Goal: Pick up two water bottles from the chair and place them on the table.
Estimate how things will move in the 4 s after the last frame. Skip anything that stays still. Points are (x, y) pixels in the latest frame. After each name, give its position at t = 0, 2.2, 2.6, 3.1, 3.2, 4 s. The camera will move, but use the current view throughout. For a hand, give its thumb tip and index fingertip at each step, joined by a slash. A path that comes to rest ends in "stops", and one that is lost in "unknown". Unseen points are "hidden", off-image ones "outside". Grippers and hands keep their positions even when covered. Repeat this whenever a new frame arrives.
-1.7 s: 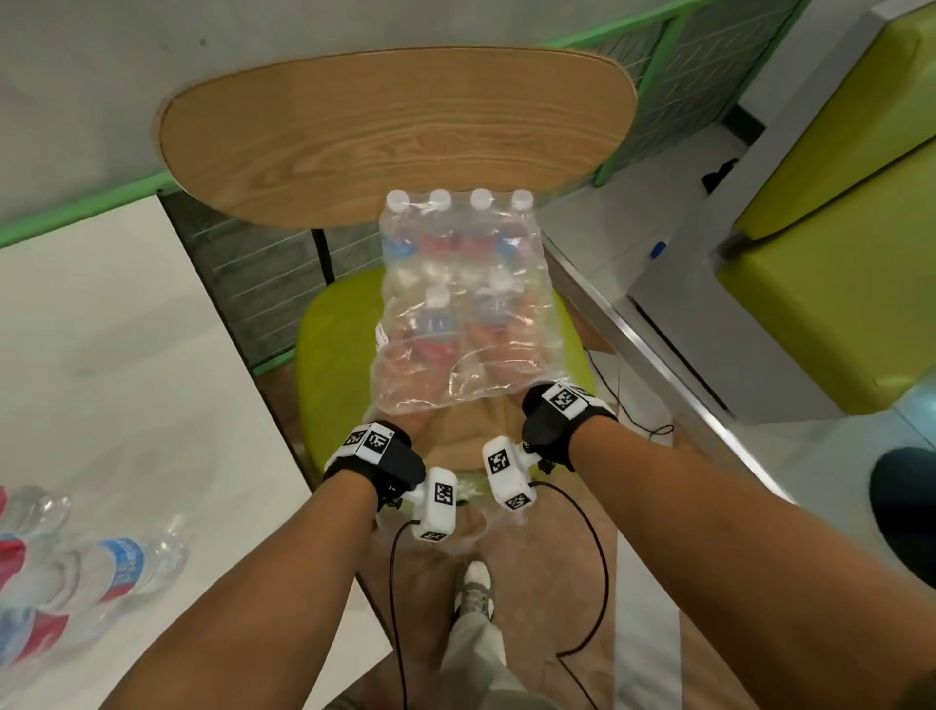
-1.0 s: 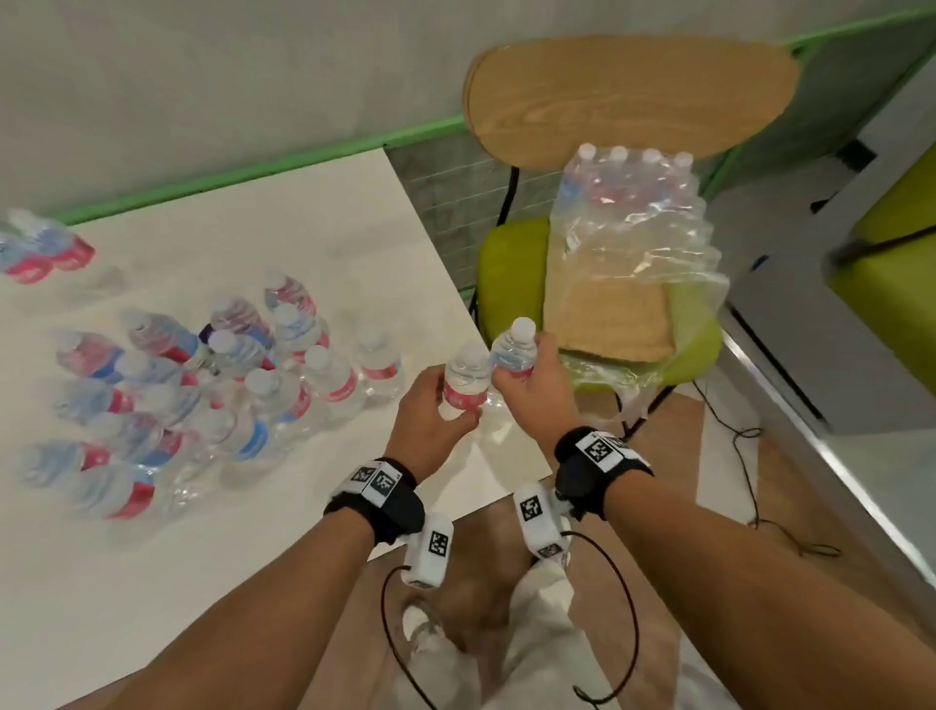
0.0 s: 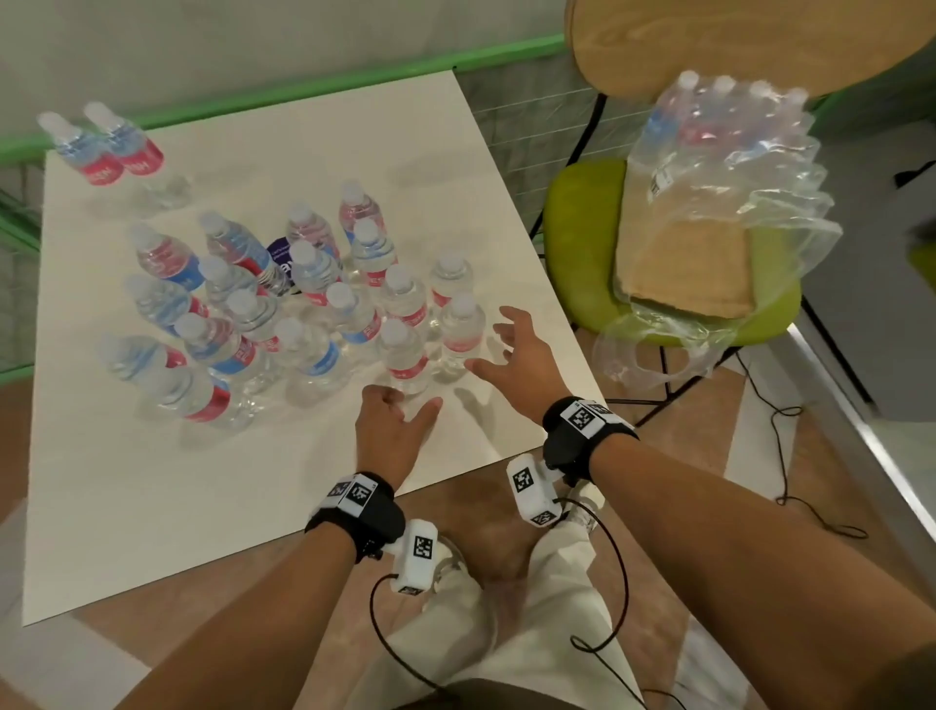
small water bottle: (712, 114) hidden hidden hidden (682, 197) (608, 295)
small water bottle: (749, 119) (749, 119) (750, 142) (752, 174) (753, 181) (675, 281)

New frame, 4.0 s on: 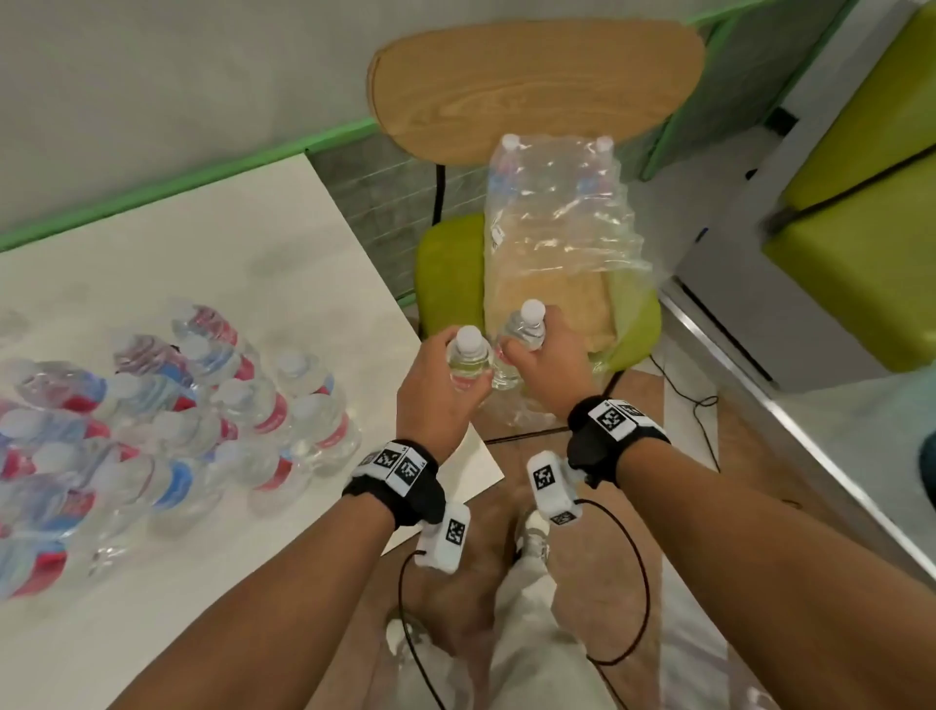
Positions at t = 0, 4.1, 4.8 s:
small water bottle: (506, 168) hidden (536, 238)
small water bottle: (597, 170) hidden (577, 248)

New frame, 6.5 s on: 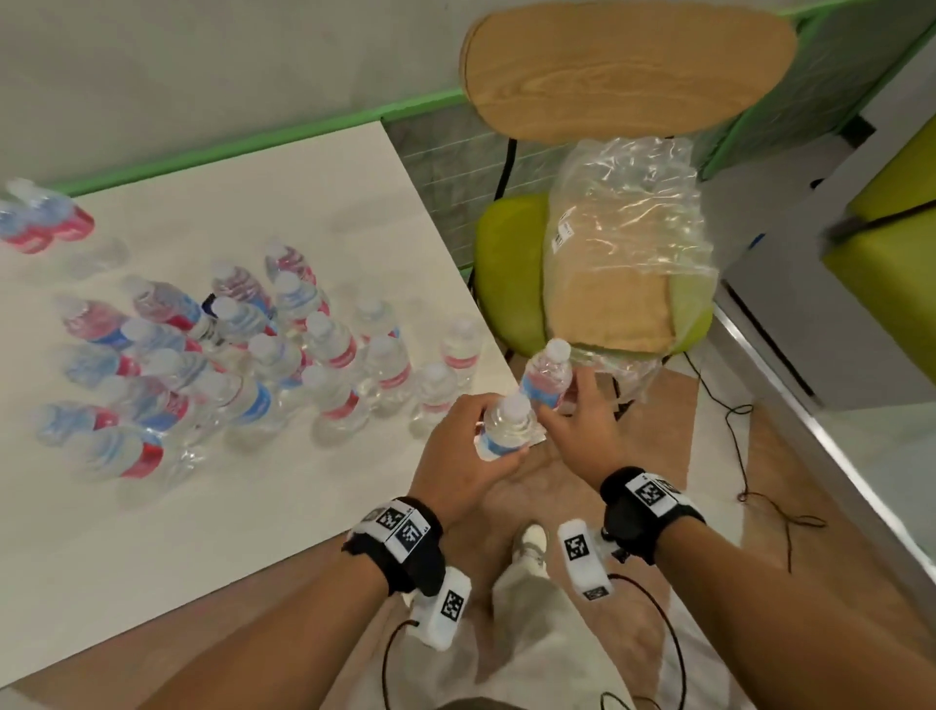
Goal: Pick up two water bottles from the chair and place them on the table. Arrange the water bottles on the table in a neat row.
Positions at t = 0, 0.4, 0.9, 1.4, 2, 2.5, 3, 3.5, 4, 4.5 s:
small water bottle: (506, 426) (349, 464) (267, 438) stops
small water bottle: (546, 378) (429, 441) (363, 415) (349, 419) stops
small water bottle: (97, 322) (97, 322) (97, 322) (97, 322) (97, 322) (97, 322) (89, 321) (77, 223) (94, 204) (96, 204)
small water bottle: (167, 305) (167, 305) (167, 305) (167, 305) (167, 305) (167, 305) (158, 308) (133, 219) (143, 201) (146, 196)
left hand: (529, 449)/(508, 404) (374, 475)/(331, 452) (290, 446)/(244, 435) (274, 446)/(206, 426) outside (67, 301)/(61, 280) (68, 306)/(76, 291) (62, 203)/(58, 195) (85, 174)/(66, 167) (90, 172)/(74, 167)
right hand: (533, 403)/(554, 389) (422, 474)/(432, 432) (348, 449)/(361, 405) (313, 454)/(339, 389) (75, 283)/(80, 261) (121, 294)/(114, 277) (124, 286)/(122, 267) (103, 191)/(104, 175) (115, 171)/(112, 156) (113, 161)/(120, 151)

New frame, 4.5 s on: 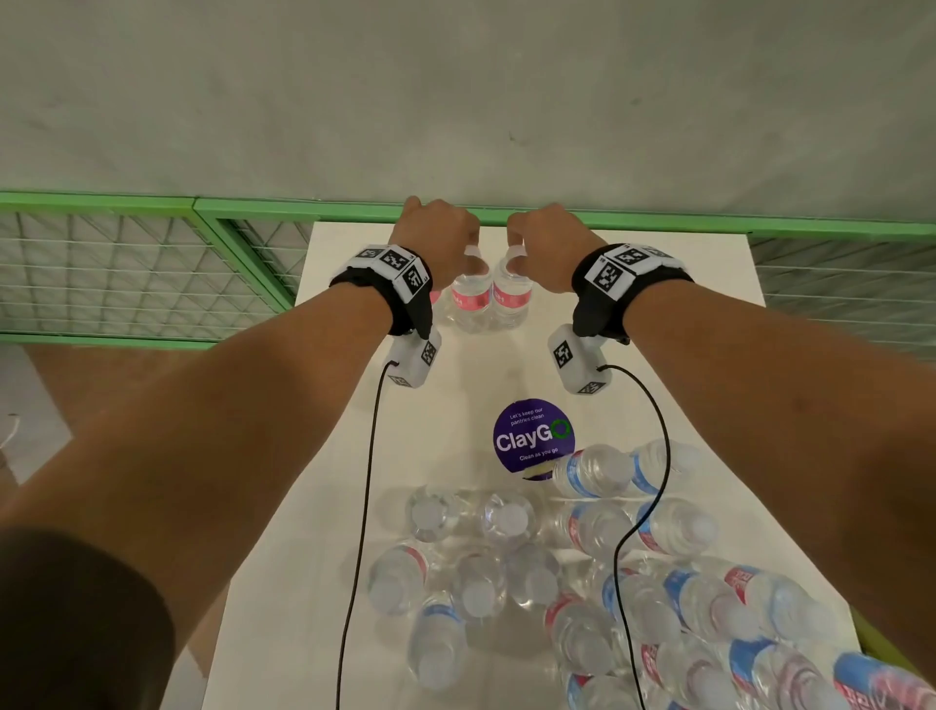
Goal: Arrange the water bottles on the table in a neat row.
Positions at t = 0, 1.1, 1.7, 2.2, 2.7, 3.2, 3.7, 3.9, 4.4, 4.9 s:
small water bottle: (594, 471) (594, 471) (594, 471) (594, 471) (594, 471) (594, 471) (594, 471) (594, 471) (598, 476) (578, 357)
small water bottle: (661, 466) (661, 466) (661, 466) (661, 466) (661, 466) (661, 466) (661, 466) (661, 466) (661, 472) (641, 368)
left hand: (484, 261)/(468, 247) (477, 274)/(460, 256) (476, 271)/(456, 254) (474, 273)/(456, 256) (474, 271)/(456, 255) (504, 269)/(482, 219) (651, 431)/(639, 388) (644, 486)/(641, 440) (625, 481)/(616, 449) (591, 342)/(591, 325)
right hand: (514, 258)/(520, 244) (511, 262)/(511, 247) (513, 266)/(509, 253) (514, 270)/(510, 256) (513, 267)/(509, 251) (538, 268)/(557, 222) (664, 415)/(672, 387) (689, 476)/(686, 441) (688, 476)/(687, 451) (666, 352)/(670, 331)

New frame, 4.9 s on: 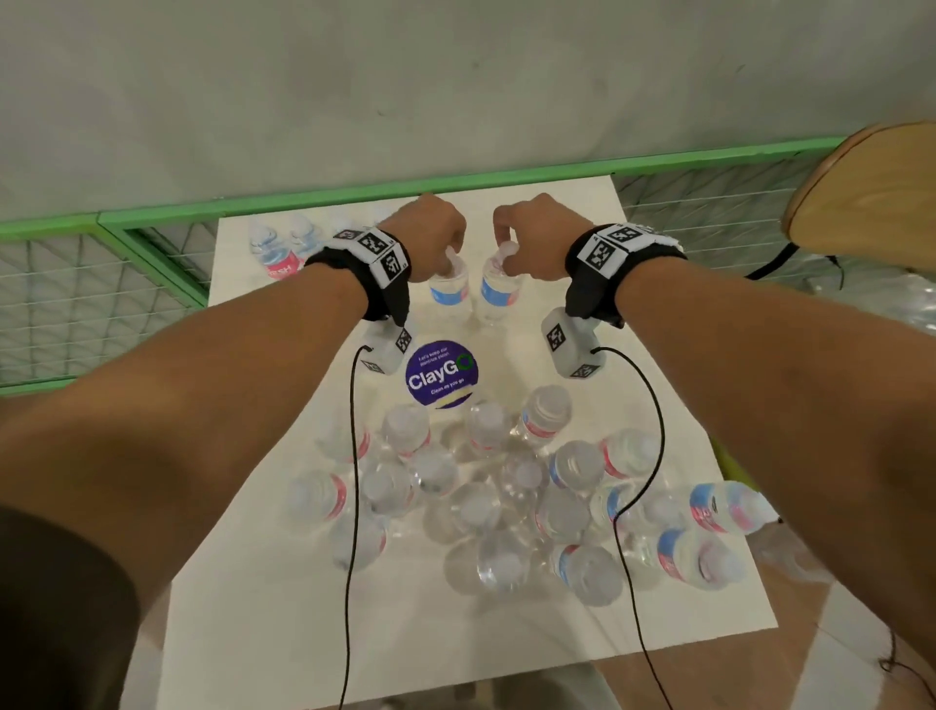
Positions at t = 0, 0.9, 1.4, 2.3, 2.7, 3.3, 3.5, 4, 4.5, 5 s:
small water bottle: (449, 284) (432, 242) (431, 239) (432, 239) (431, 237) (429, 244) stops
small water bottle: (500, 283) (472, 240) stops
small water bottle: (487, 425) (487, 425) (487, 425) (487, 425) (487, 425) (487, 425) (487, 425) (487, 425) (488, 424) (501, 283)
small water bottle: (543, 414) (543, 414) (543, 414) (543, 414) (543, 414) (543, 414) (543, 414) (543, 414) (549, 417) (560, 282)
left hand: (451, 266)/(449, 251) (438, 228)/(431, 204) (435, 223)/(433, 200) (427, 223)/(434, 209) (424, 222)/(433, 210) (442, 214)/(437, 183) (460, 228)/(448, 212) (499, 416)/(493, 379) (490, 421)/(493, 405) (512, 270)/(504, 255)
right hand: (507, 261)/(510, 244) (475, 213)/(474, 196) (464, 211)/(478, 195) (461, 211)/(478, 195) (460, 211)/(477, 198) (475, 198)/(497, 161) (490, 212)/(508, 189) (533, 388)/(541, 364) (566, 411)/(562, 390) (576, 264)/(573, 248)

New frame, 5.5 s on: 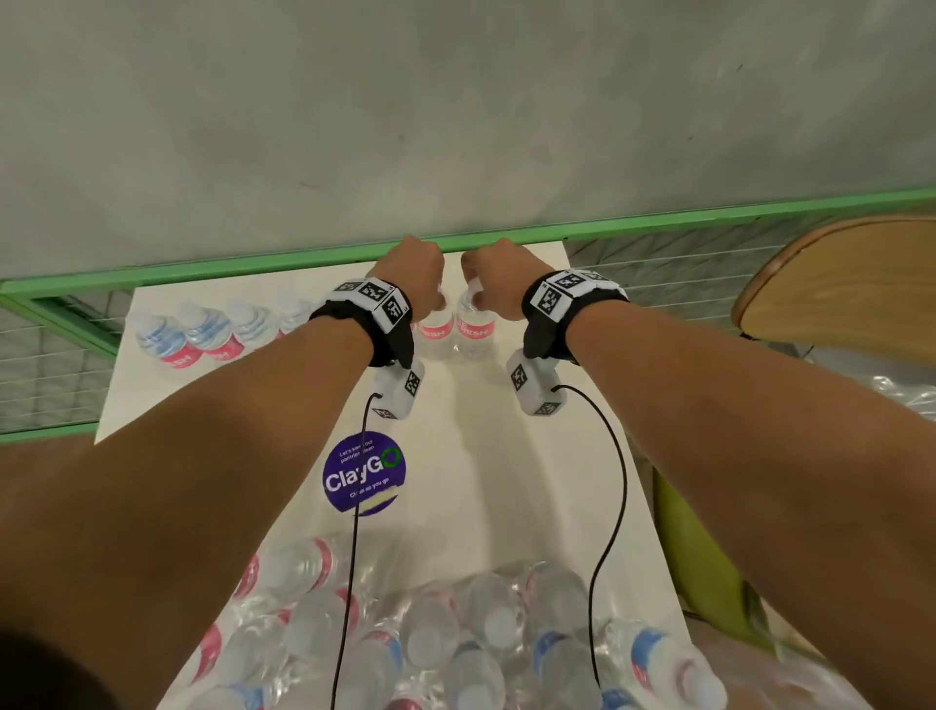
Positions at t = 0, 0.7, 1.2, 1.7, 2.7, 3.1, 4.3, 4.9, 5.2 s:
small water bottle: (475, 321) (473, 313) (472, 309) (473, 311) (470, 302) stops
small water bottle: (246, 574) (246, 574) (246, 574) (246, 574) (246, 574) (232, 564) (174, 404) (178, 389) (179, 388)
small water bottle: (297, 568) (297, 568) (297, 568) (297, 568) (297, 568) (290, 566) (213, 391) (222, 382) (218, 382)
left hand: (440, 302)/(429, 290) (433, 296)/(436, 280) (437, 295)/(437, 279) (434, 296)/(435, 279) (224, 474)/(211, 443) (193, 618)/(192, 568) (126, 396)/(131, 376) (138, 393)/(141, 352) (133, 383)/(140, 357)
right hand: (480, 296)/(478, 281) (475, 284)/(474, 270) (476, 283)/(474, 268) (478, 289)/(476, 273) (271, 492)/(302, 460) (262, 595)/(266, 560) (181, 378)/(189, 353) (192, 367)/(199, 341) (192, 364)/(201, 342)

